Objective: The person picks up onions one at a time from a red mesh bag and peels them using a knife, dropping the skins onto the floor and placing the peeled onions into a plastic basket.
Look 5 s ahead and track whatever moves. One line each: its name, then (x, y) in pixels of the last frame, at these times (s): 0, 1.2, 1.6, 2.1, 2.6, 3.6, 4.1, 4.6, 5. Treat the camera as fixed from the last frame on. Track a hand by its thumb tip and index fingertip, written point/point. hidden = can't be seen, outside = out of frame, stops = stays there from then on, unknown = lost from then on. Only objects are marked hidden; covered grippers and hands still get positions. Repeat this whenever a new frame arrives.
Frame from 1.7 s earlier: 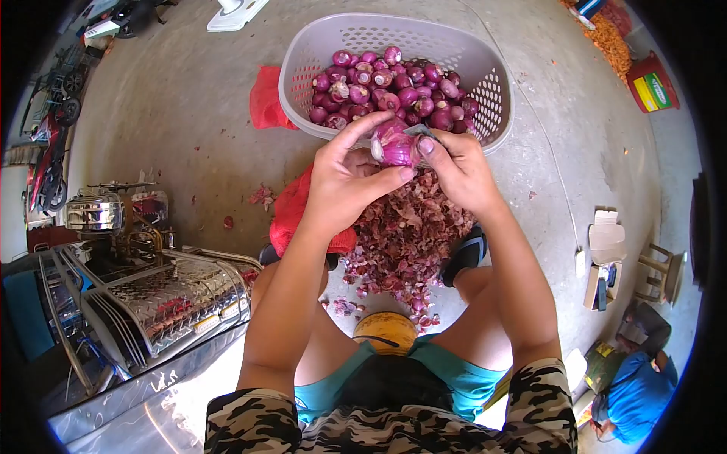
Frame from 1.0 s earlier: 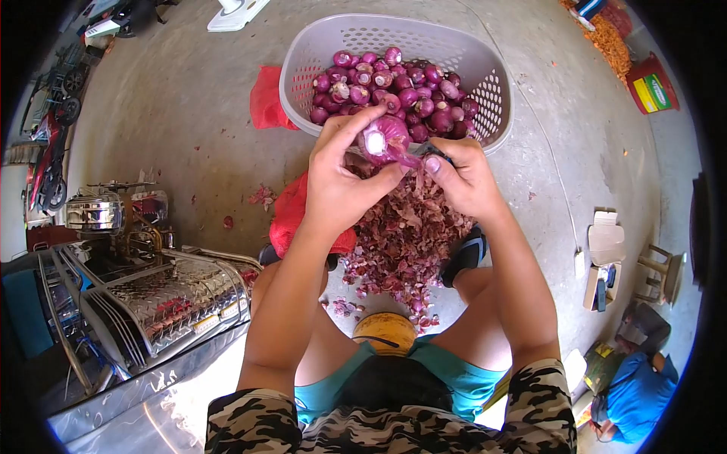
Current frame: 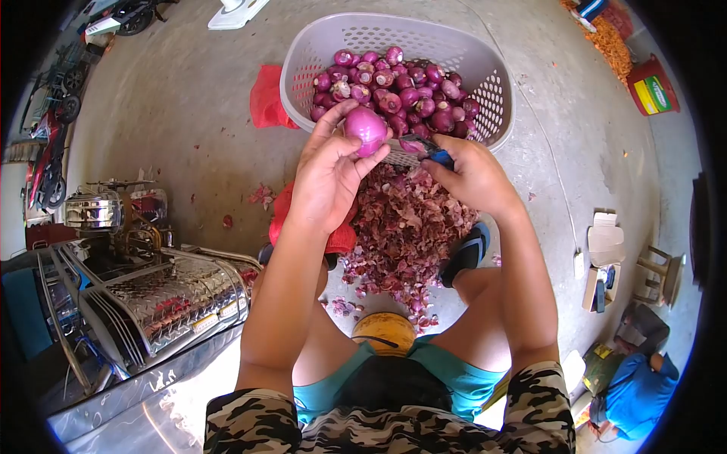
peeled red onion: (365, 131) (383, 127) (385, 134) (386, 138) (390, 144) (358, 135) (379, 147) stops
blue-handled knife: (429, 153) (437, 147) (458, 142) (475, 134) (502, 138) (434, 144) (404, 145) (401, 140) (395, 147)
left hand: (357, 137)/(354, 103) (399, 145)/(366, 111) (381, 134)/(371, 114) (368, 129)/(384, 124) (390, 142)/(383, 123) (331, 118)/(366, 117) (347, 120)/(387, 134) stops
right hand: (430, 168)/(435, 152) (404, 159)/(414, 121) (427, 142)/(434, 132) (448, 129)/(457, 122) (470, 121)/(478, 112) (428, 157)/(441, 132) (411, 159)/(420, 149) (410, 155)/(416, 149) (404, 164)/(410, 160)

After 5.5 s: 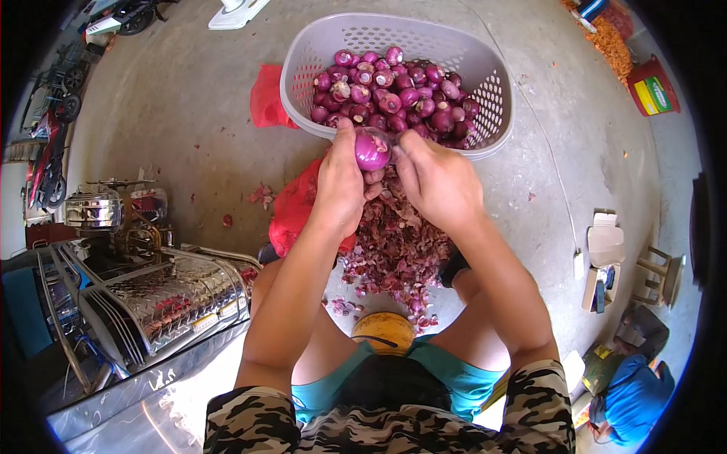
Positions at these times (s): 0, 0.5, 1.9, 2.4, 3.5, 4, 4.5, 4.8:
peeled red onion: (371, 150) (372, 152) (370, 150) (360, 133) (382, 120) stops
blue-handled knife: (392, 143) (392, 149) (398, 151) (415, 141) (429, 156) (417, 154) stops
red mesh bag: (296, 208) (296, 208) (296, 208) (296, 208) (296, 208) (319, 201) stops
left hand: (343, 121)/(378, 141) (343, 121)/(382, 143) (339, 121)/(381, 138) (328, 113)/(366, 121) (335, 236)/(323, 226) (319, 222)/(316, 214) (323, 214)/(319, 207) (322, 217)/(316, 210)
right hand: (401, 156)/(408, 150) (401, 164)/(409, 160) (404, 164)/(414, 159) (416, 152)/(424, 144) (433, 173)/(440, 157) (424, 169)/(430, 155) stops

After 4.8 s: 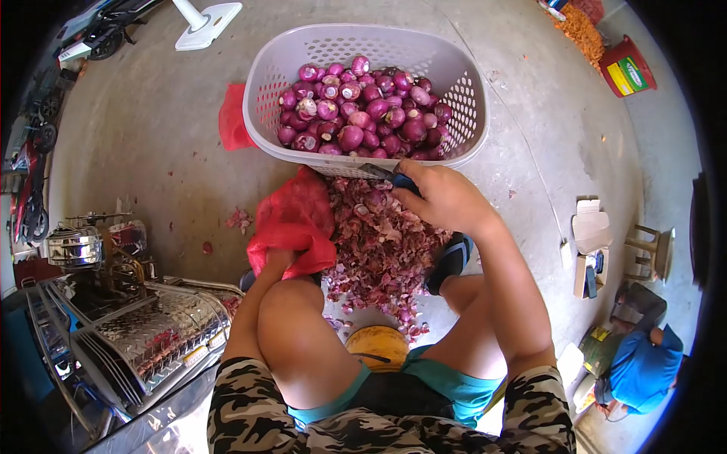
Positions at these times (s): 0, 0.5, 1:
red mesh bag: (294, 225) (292, 227) (299, 253)
left hand: (300, 238)/(294, 231) (288, 260)/(283, 253) (246, 234)/(263, 189)
right hand: (401, 193)/(406, 176) (402, 191)/(407, 170) (368, 209)/(390, 188)

